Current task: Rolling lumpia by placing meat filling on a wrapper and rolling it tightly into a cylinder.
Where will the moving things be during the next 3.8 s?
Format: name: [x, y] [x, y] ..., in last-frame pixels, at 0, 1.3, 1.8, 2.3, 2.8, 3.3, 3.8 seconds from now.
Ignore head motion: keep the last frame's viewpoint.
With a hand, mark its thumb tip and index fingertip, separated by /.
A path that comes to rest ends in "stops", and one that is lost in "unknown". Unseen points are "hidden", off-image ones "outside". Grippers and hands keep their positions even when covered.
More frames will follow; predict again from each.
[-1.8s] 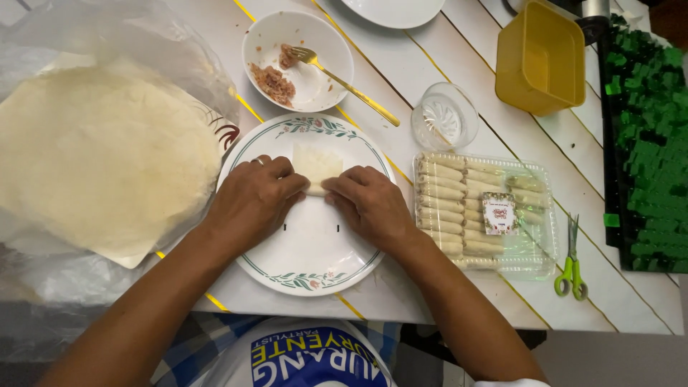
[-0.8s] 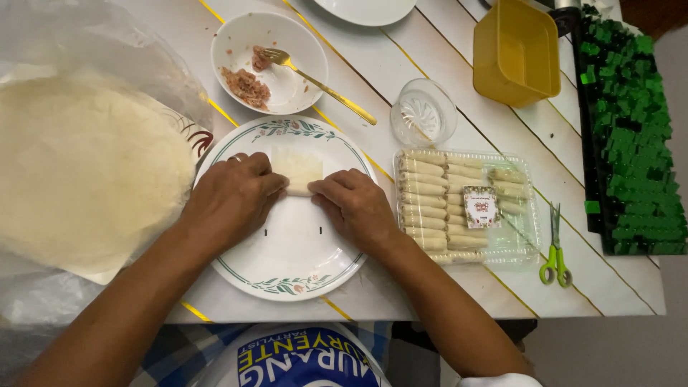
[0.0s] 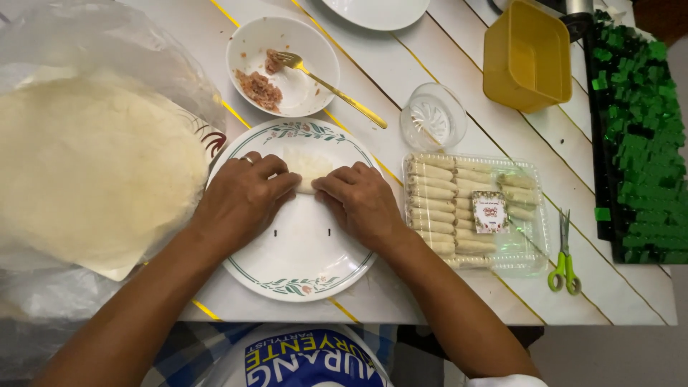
left hand: [289, 188]/[296, 179] [291, 181]/[296, 175] [289, 182]/[295, 171] [285, 174]/[292, 170] [288, 174]/[297, 172] [295, 177]/[296, 172] [295, 176]/[297, 166]
right hand: [320, 190]/[316, 185] [326, 185]/[324, 169] [324, 183]/[321, 177] [317, 179]/[314, 173] stops

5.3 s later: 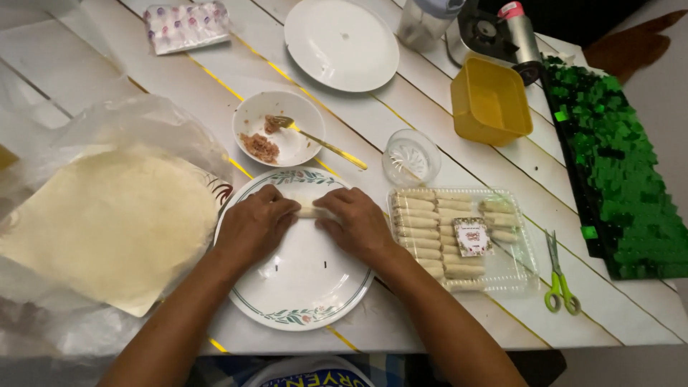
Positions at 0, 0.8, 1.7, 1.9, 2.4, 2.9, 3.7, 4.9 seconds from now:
lumpia roll in pale wrapper: [308, 211] [299, 211] [299, 206] [297, 204] [298, 202] [297, 199] [298, 195] [296, 246]
left hand: [290, 216]/[293, 210] [283, 216]/[288, 213] [282, 209]/[287, 210] [282, 207]/[285, 208] [284, 204]/[287, 203] [285, 205]/[288, 199] [285, 197]/[286, 199] [284, 251]/[287, 236]
right hand: [321, 221]/[315, 203] [312, 215]/[309, 209] [312, 206]/[309, 203] [310, 208]/[307, 202] [308, 209]/[306, 201] [308, 201]/[307, 199] [308, 200]/[305, 194] [300, 258]/[299, 227]

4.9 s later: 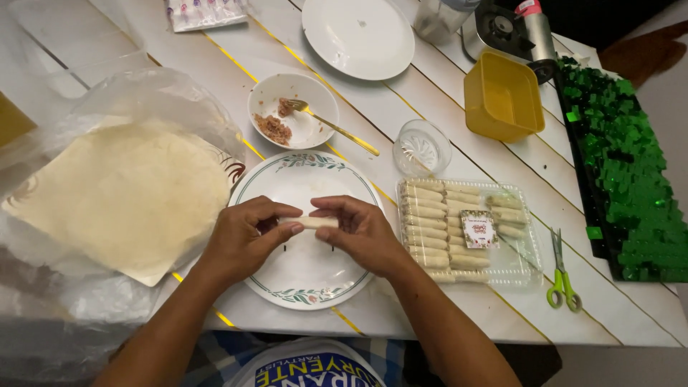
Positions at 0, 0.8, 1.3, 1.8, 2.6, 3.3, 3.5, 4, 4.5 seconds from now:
lumpia roll in pale wrapper: [308, 223] [311, 234] [304, 234] [302, 242] [293, 248] [300, 251] [295, 254] [288, 252] [279, 249]
left hand: [296, 227]/[300, 212] [299, 240]/[308, 222] [293, 240]/[302, 225] [294, 248]/[298, 225] [296, 251]/[301, 233] [288, 264]/[285, 239] [291, 263]/[283, 236] [290, 256]/[284, 234] [288, 252]/[285, 236]
right hand: [312, 234]/[312, 204] [326, 242]/[324, 222] [317, 252]/[326, 205] [310, 254]/[309, 230] [306, 255]/[299, 244] [306, 259]/[302, 244] [299, 265]/[297, 247] [288, 264]/[290, 241] [289, 265]/[287, 241]

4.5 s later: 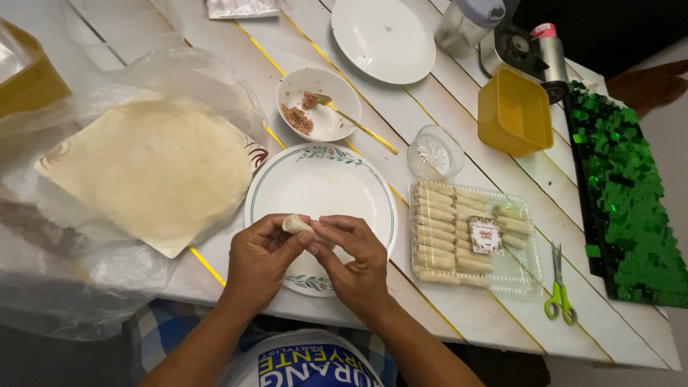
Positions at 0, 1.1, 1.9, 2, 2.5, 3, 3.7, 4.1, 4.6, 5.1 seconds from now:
lumpia roll in pale wrapper: [303, 229] [327, 240] [332, 246] [329, 245] [327, 244] [325, 246] [321, 254] [320, 263] [318, 263] [313, 266]
left hand: [311, 233]/[307, 219] [320, 236]/[321, 222] [333, 251]/[340, 241] [330, 249]/[337, 238] [327, 246]/[331, 225] [325, 246]/[323, 235] [310, 252]/[308, 238] [317, 272]/[315, 252] [311, 270]/[315, 255] [307, 273]/[309, 256]
right hand: [312, 244]/[313, 220] [345, 260]/[350, 236] [345, 263]/[340, 224] [345, 272]/[340, 226] [335, 270]/[336, 223] [323, 267]/[333, 229] [328, 284]/[346, 236] [329, 275]/[334, 261] [325, 288]/[344, 239] [329, 273]/[334, 251]

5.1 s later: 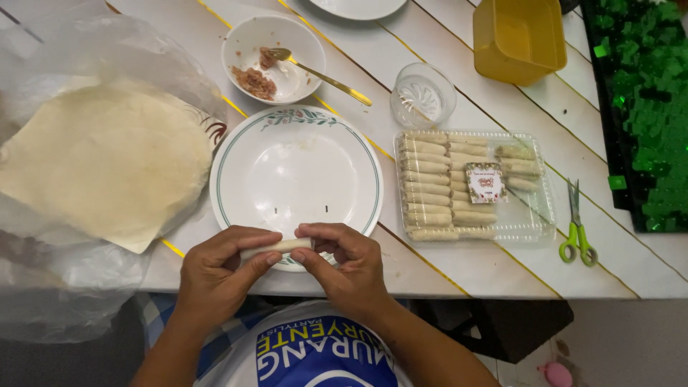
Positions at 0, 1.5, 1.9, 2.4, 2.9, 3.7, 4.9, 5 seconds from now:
lumpia roll in pale wrapper: [279, 248] [272, 262] [272, 263] [268, 257] [272, 261] [278, 244] [286, 234] [283, 235]
left hand: [276, 256]/[277, 237] [265, 274]/[267, 253] [267, 277]/[269, 257] [271, 273]/[265, 241] [271, 279]/[269, 259] [275, 259]/[273, 240] [274, 245]/[273, 231] [273, 244]/[273, 230]
right hand: [296, 255]/[298, 231] [287, 267]/[283, 238] [289, 261]/[285, 242] [288, 255]/[287, 242] [290, 252]/[286, 235] [293, 252]/[286, 230] [306, 234]/[299, 221] [305, 233]/[297, 221]

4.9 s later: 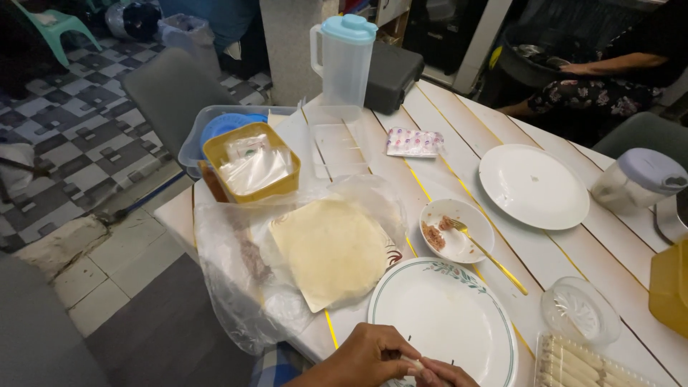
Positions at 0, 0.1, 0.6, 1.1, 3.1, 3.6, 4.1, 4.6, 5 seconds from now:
lumpia roll in pale wrapper: [415, 365] [414, 364] [412, 364] [410, 366] [400, 368] [400, 367] [402, 364] [436, 355] [422, 358]
left hand: [415, 368]/[419, 357] [416, 367]/[420, 355] [413, 366]/[418, 356] [413, 375]/[417, 357] [404, 375]/[408, 360] [403, 370]/[406, 362] [404, 378]/[409, 354] [410, 380]/[412, 313] [414, 379]/[421, 339]

